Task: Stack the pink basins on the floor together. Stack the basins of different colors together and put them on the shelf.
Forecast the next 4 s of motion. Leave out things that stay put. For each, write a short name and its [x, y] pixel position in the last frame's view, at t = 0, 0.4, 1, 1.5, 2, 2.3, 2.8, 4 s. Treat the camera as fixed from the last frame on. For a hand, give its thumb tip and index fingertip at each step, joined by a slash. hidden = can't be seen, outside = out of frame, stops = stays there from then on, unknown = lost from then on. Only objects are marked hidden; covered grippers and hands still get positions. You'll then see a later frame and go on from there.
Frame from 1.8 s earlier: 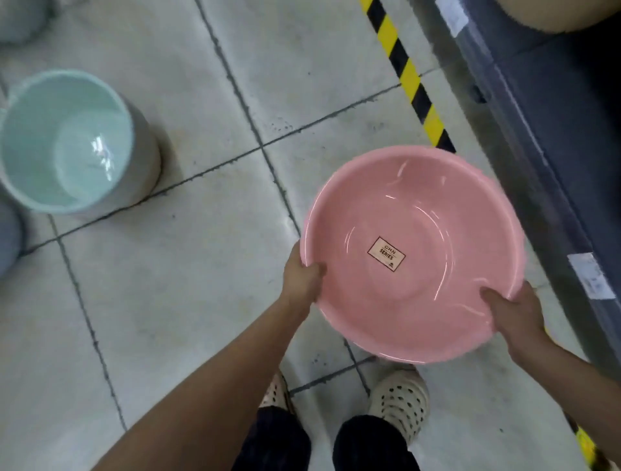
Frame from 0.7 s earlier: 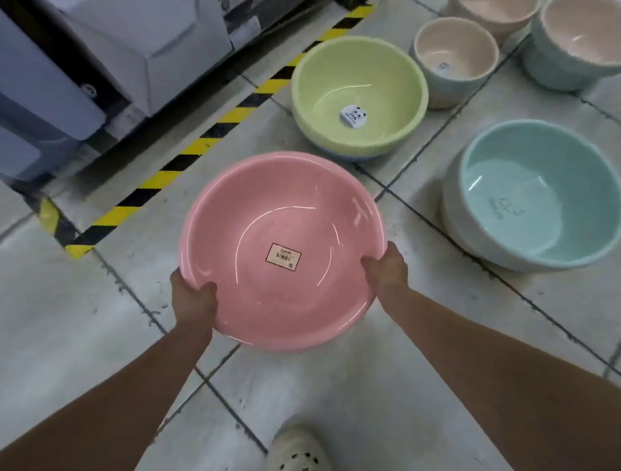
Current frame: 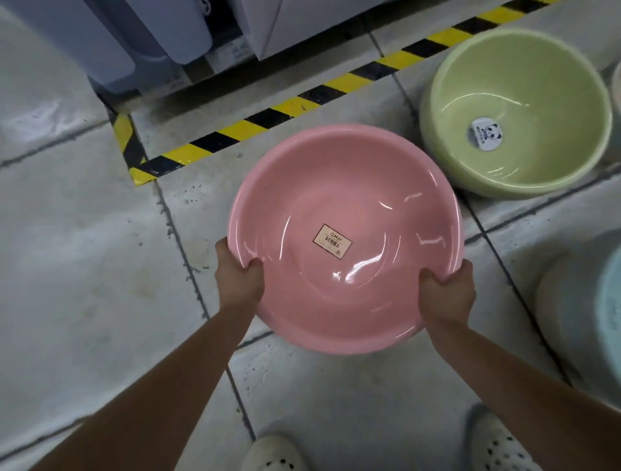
large pink basin: [345, 239] [353, 222] [383, 317] stops
teal basin with elephant print: [592, 316] [592, 316] [592, 316] [599, 302] outside [596, 100] [330, 188] [347, 213]
left hand: [254, 260]/[239, 239] [261, 246]/[241, 230] [582, 192]/[586, 157] [610, 297]/[590, 263] outside [530, 165]/[539, 124] [255, 251]/[251, 237] [275, 244]/[263, 207]
right hand: [431, 266]/[444, 262] [431, 250]/[443, 232] outside outside outside outside [447, 225]/[432, 193] [437, 242]/[445, 196]

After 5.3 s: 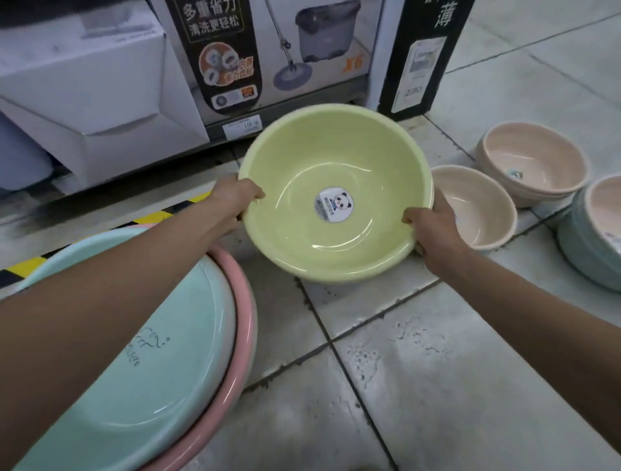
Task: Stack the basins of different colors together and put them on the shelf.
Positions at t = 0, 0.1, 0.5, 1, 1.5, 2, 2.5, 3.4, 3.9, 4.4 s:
lime green basin with panda sticker: [336, 192] [328, 169] [114, 202] [96, 329] [120, 339] [128, 356] stops
small cream basin with blue band: [474, 206] [474, 206] [474, 206] [474, 206] [474, 206] [474, 206] [474, 206] [449, 217] [466, 241] [462, 242]
left hand: [263, 197]/[258, 190] [245, 173]/[242, 166] outside outside outside [7, 305]/outside [398, 165]/[378, 163] [419, 223]/[417, 216] [437, 245]/[436, 237] [440, 241]/[426, 230]
right hand: [406, 221]/[409, 187] [408, 197]/[409, 162] [224, 190]/[211, 156] [187, 313]/[181, 290] [184, 324]/[193, 297] [227, 279]/[248, 246] [522, 204]/[531, 198] [492, 238]/[487, 226] [515, 266]/[511, 250] [519, 256]/[516, 250]

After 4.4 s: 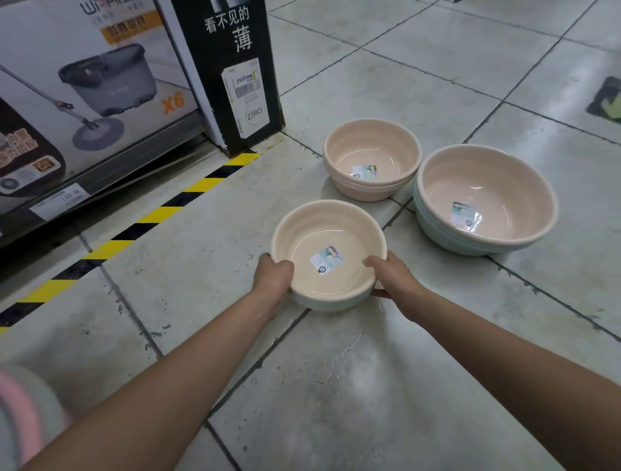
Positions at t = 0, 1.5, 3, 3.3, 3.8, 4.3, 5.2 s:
medium peach basin with green exterior: [484, 199] [347, 122] outside outside outside stops
small cream basin with blue band: [328, 253] [335, 252] [335, 252] [335, 252] [335, 252] [335, 252] [351, 151]
left hand: [289, 267]/[281, 256] [285, 164]/[274, 147] outside outside outside [273, 223]/[264, 230] [304, 150]/[307, 139]
right hand: [368, 258]/[370, 249] [398, 162]/[408, 128] outside outside [36, 349]/[101, 281] [360, 232]/[402, 215] [387, 164]/[389, 144]

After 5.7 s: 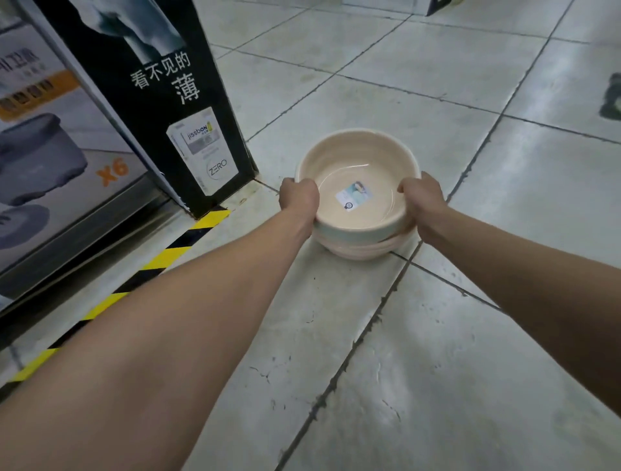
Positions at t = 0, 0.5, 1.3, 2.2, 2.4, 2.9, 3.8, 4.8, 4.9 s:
small cream basin with blue band: [358, 186] [366, 190] [352, 219] outside hidden hidden outside outside outside
small pale pink basin: [361, 250] [361, 250] [341, 285] hidden hidden hidden hidden hidden hidden
left hand: [306, 191]/[300, 181] [313, 188]/[321, 182] [297, 232]/[307, 206] unknown
right hand: [403, 188]/[402, 178] [400, 210]/[413, 167] [389, 237]/[381, 208] unknown

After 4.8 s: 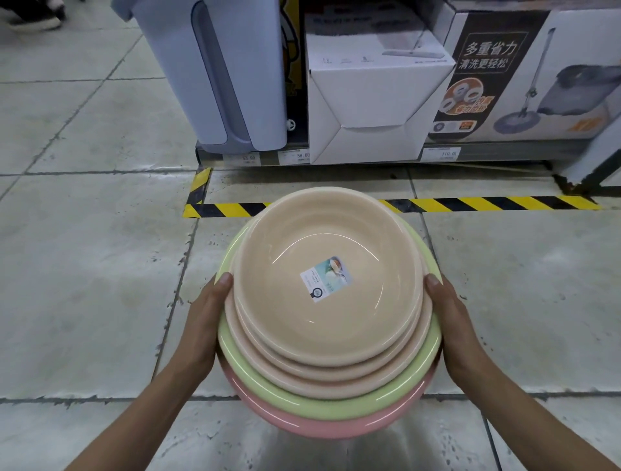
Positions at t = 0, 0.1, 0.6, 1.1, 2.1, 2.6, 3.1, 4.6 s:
large pink basin: [328, 427] [332, 431] [389, 454] hidden hidden hidden hidden hidden
lime green basin with panda sticker: [328, 409] [332, 409] [512, 373] hidden hidden hidden hidden hidden
small cream basin with blue band: [328, 277] [330, 274] outside hidden hidden hidden hidden hidden
left hand: [230, 275]/[250, 275] [232, 277]/[251, 280] outside unknown

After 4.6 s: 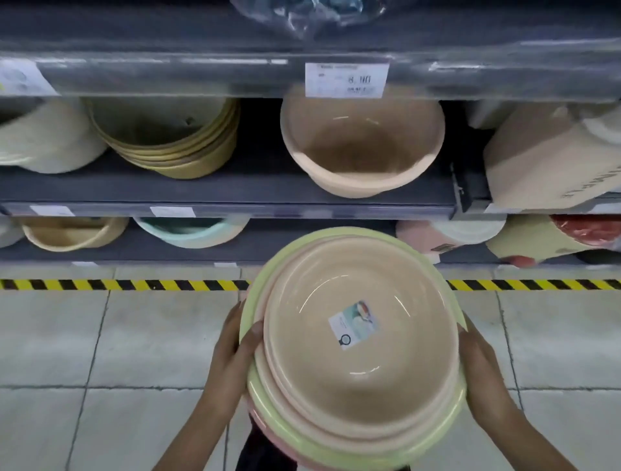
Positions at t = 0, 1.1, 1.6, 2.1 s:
large pink basin: [277, 442] [324, 275] [322, 253] [323, 251]
lime green basin with panda sticker: [354, 460] [325, 266] [323, 242] [324, 239]
medium peach basin with green exterior: [357, 447] [326, 259] [324, 234] [324, 232]
small cream basin with blue band: [365, 332] [329, 220] [326, 205] [325, 206]
small pale pink basin: [361, 432] [327, 252] [325, 229] [324, 226]
left hand: [262, 320]/[261, 293] [290, 224]/[294, 226] [291, 204]/[291, 205] [289, 202]/[286, 208]
right hand: [448, 325]/[434, 301] [361, 222]/[357, 223] unknown

